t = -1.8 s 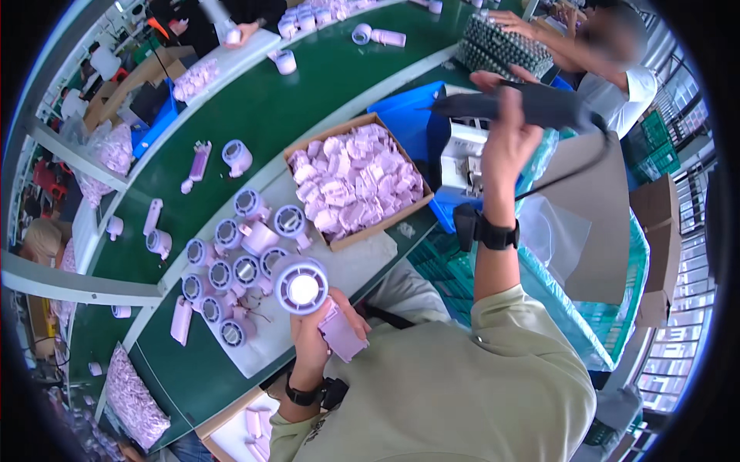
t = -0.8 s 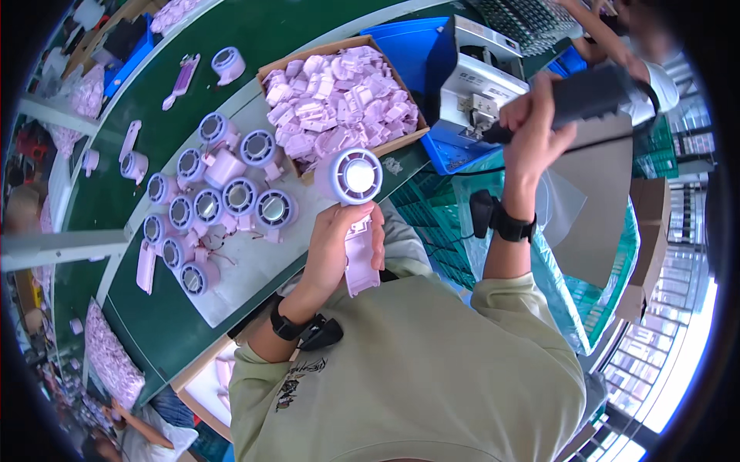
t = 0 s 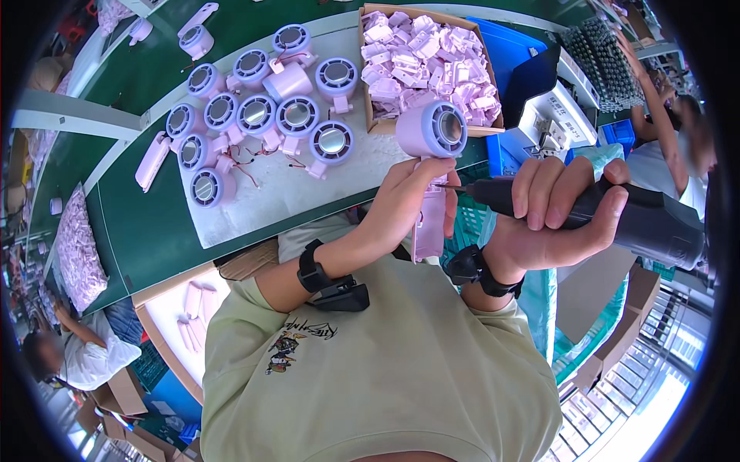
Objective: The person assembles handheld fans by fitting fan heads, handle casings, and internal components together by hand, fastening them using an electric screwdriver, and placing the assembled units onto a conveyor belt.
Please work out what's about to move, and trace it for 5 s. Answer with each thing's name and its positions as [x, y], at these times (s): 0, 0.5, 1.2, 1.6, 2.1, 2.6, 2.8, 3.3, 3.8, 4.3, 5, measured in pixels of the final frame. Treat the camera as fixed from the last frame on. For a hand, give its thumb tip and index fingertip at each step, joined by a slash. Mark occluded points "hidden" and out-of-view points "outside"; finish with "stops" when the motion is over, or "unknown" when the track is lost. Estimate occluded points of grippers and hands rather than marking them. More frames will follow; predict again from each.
black electric screwdriver: [595, 210] [588, 229] [612, 158] [590, 67] stops
lilac handheld fan: [432, 171] [436, 175] [156, 41] [184, 20] stops
lilac handle with battery: outside outside outside outside outside hidden hidden [298, 130] [256, 197] [199, 173] [197, 161]
lilac fan head: outside outside outside outside outside outside outside outside [272, 72] [210, 110] [184, 104]
left hand: [446, 159]/[455, 189] [449, 168]/[458, 197] [172, 29]/[184, 39] [194, 1]/[182, 7] outside outside outside [356, 172]/[393, 97] [247, 176]/[354, 122] [204, 157]/[259, 118] [216, 160]/[247, 106]
right hand: [627, 206]/[611, 166] [629, 237]/[613, 202] [593, 145]/[599, 133] [571, 140]/[602, 136] outside outside outside [371, 14]/outside [324, 92]/[287, 15] outside outside

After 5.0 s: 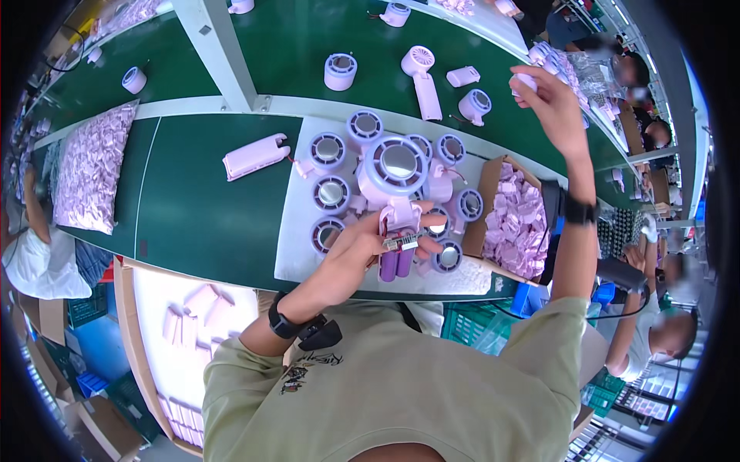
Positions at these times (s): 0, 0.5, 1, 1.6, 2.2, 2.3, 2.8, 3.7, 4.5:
black electric screwdriver: [616, 274] [616, 274] [616, 274] [616, 274] [616, 274] [616, 274] [616, 274] [616, 274] [605, 352]
lilac handle with battery: [398, 243] [429, 296] [450, 306] [445, 309] [451, 338] [448, 342] [447, 346] [450, 302] [515, 312]
lilac fan head: [393, 171] [449, 215] [481, 242] [471, 241] [454, 269] [451, 274] [458, 294] [444, 192] [510, 241]
small lilac plastic bracket: [524, 84] [463, 309] [476, 309] [468, 307] [455, 320] [450, 326] [442, 339] [462, 270] [515, 285]
left hand: [390, 238]/[429, 208] [425, 291]/[457, 256] [442, 304]/[465, 294] [437, 303]/[457, 292] [443, 318]/[445, 302] [440, 327]/[442, 307] [446, 343]/[450, 315] [420, 244]/[461, 249] [497, 319]/[511, 275]
right hand: [516, 94]/[516, 77] [459, 306]/[467, 290] [462, 308]/[482, 295] [467, 302]/[474, 291] [450, 323]/[481, 306] [451, 327]/[481, 311] [455, 337]/[477, 332] [607, 281]/[618, 286] [617, 339]/[622, 338]

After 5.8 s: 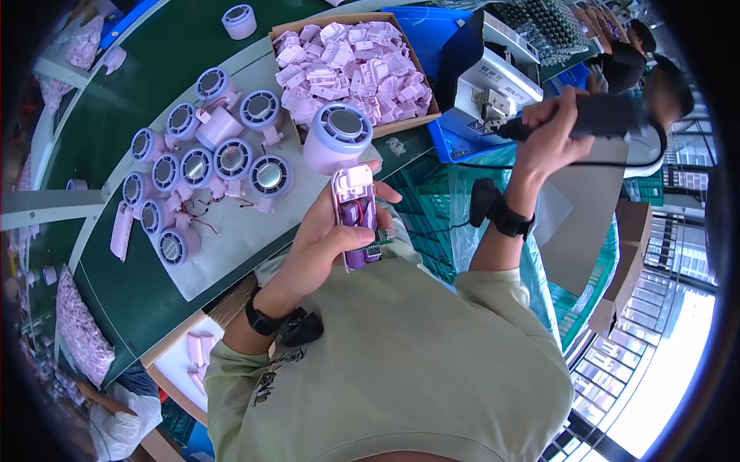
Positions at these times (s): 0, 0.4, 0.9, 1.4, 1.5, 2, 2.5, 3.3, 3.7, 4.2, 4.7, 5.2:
black electric screwdriver: [584, 117] [607, 140] [595, 127] [596, 125] [603, 153] [557, 216] [554, 220] [577, 146] [551, 57] stops
lilac handle with battery: [357, 219] [355, 219] [355, 221] [362, 219] [364, 217] [366, 216] [377, 217] [248, 164] [157, 57] [182, 50] stops
lilac fan head: [338, 137] [338, 139] [338, 140] [340, 140] [340, 140] [331, 143] [334, 146] [214, 67] [145, 32] [161, 32] stops
small lilac plastic bracket: [354, 181] [353, 182] [351, 185] [359, 183] [362, 181] [361, 181] [368, 182] [257, 107] hidden hidden hidden hidden
lilac fan head: [155, 17] [155, 17] [155, 17] [155, 17] [155, 17] [155, 17] [155, 17] [155, 17] [155, 17] [155, 17] outside outside
left hand: [363, 233]/[373, 160] [364, 240]/[376, 169] [363, 238]/[375, 168] [369, 235]/[378, 167] [374, 236]/[381, 166] [383, 237]/[378, 161] [396, 240]/[386, 173] [272, 118]/[289, 96] [167, 32]/[178, 38] [139, 78]/[155, 78] [96, 234]/[105, 225] [129, 268]/[133, 252]
right hand: [575, 92]/[569, 93] [601, 110]/[597, 108] [579, 93]/[575, 91] [584, 95]/[578, 89] [610, 125]/[597, 111] [619, 236]/[607, 198] [610, 238]/[594, 206] [615, 157]/[596, 111] [525, 108]/[580, 102] outside outside outside

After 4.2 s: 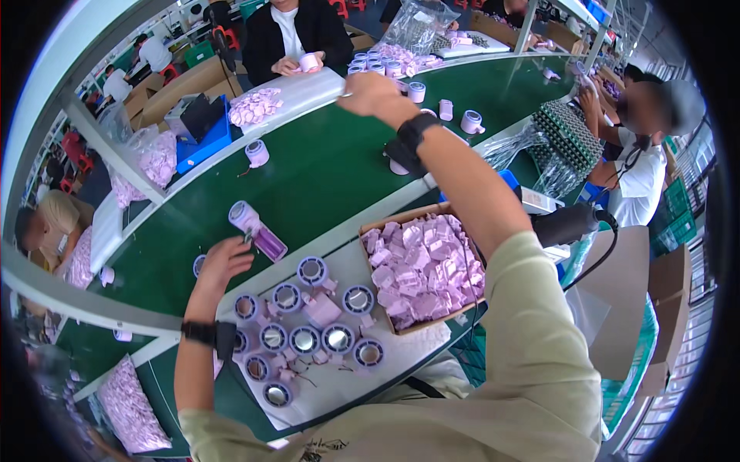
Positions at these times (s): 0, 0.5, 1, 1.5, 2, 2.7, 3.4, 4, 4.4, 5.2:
lilac fan head: [472, 121] [471, 123] [382, 138] [397, 134] [219, 284] [307, 418] [307, 408] stops
lilac fan head: [399, 165] [399, 165] [399, 165] [399, 165] [293, 260] hidden hidden [331, 380] stops
lilac fan head: [201, 266] [201, 266] [201, 266] [201, 266] [201, 266] [201, 266] [201, 266] [284, 217] [299, 220] [438, 392]
lilac handle casing: [212, 368] [212, 368] [212, 368] [212, 368] [213, 367] [210, 373] [200, 372] [198, 372] [209, 409] [401, 418]
left hand: [229, 241]/[242, 242] [198, 373]/[203, 365] [242, 411]/[242, 398] outside [220, 379]/[196, 365] [217, 381]/[203, 375] [207, 370]/[195, 373] [196, 373]/[194, 375] [181, 400]/[201, 389] [415, 409]/[420, 413]
right hand: [344, 104]/[357, 94] [463, 120]/[483, 112] [376, 136]/[385, 116] [390, 129]/[396, 110] [245, 248]/[224, 213] [329, 411]/[289, 417] [331, 406]/[294, 412] [273, 235]/[273, 207] [294, 249]/[289, 209] [448, 403]/[444, 379]

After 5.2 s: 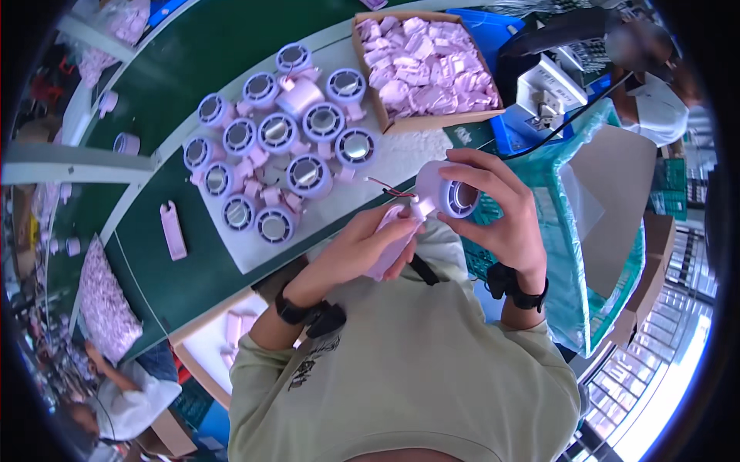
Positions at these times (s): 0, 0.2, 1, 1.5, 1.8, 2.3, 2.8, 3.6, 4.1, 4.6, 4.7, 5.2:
black electric screwdriver: [561, 31] [561, 31] [561, 31] [561, 31] [561, 31] [561, 31] [561, 31] [561, 31] [561, 31] [561, 31] [561, 31] [660, 111]
lilac fan head: [447, 189] [449, 199] [401, 188] [300, 176] [300, 179] [322, 158] [356, 149] [353, 155] [403, 201] [316, 165] [316, 168] [233, 218]
lilac handle casing: [391, 243] [408, 245] [401, 231] [368, 216] [361, 219] [377, 200] [399, 179] [394, 230] [390, 222] [386, 213] [373, 222] [302, 252]
small lilac plastic bracket: hidden hidden hidden hidden hidden [433, 99] [414, 165] [380, 195] [362, 195] [342, 195] [337, 203] hidden
left hand: [411, 226]/[416, 238] [437, 231]/[432, 240] [431, 243]/[426, 212] [365, 201]/[372, 161] [360, 206]/[366, 160] [378, 185]/[381, 151] [404, 193]/[379, 156] [386, 212]/[394, 189] [403, 229]/[415, 190] [345, 179]/[361, 175] [337, 185]/[349, 187] [263, 230]/[272, 233]
right hand: [453, 223]/[453, 176] [457, 223]/[440, 189] [418, 220]/[403, 211] [436, 158]/[430, 144] [440, 105]/[439, 89] [443, 102]/[437, 91] [423, 154]/[414, 133] [400, 199]/[394, 181] [412, 228]/[401, 237] [533, 61]/[566, 57] [550, 29]/[579, 35] [624, 105]/[624, 99]

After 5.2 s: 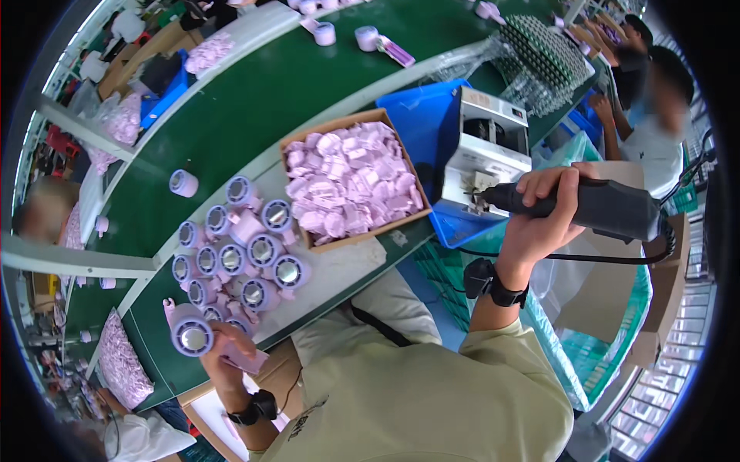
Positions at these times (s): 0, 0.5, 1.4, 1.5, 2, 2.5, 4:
black electric screwdriver: [578, 202] [566, 187] [523, 301] [503, 306] [497, 305] [481, 353] [561, 173]
lilac fan head: [192, 334] [141, 237] [364, 253] [359, 257] [358, 265] [349, 269] [174, 157]
lilac handle casing: [243, 356] [204, 296] [379, 319] [375, 323] [371, 330] [367, 339] [188, 181]
left hand: [223, 335]/[234, 335] [166, 243]/[189, 255] [389, 267]/[404, 279] [386, 270]/[402, 283] [386, 279]/[403, 293] [384, 286]/[403, 296] [145, 264]/[162, 257]
right hand: [562, 169]/[564, 159] [528, 156]/[533, 149] [577, 294]/[548, 277] [556, 304]/[524, 289] [542, 309]/[510, 283] [543, 388]/[496, 374] [525, 168]/[522, 159]

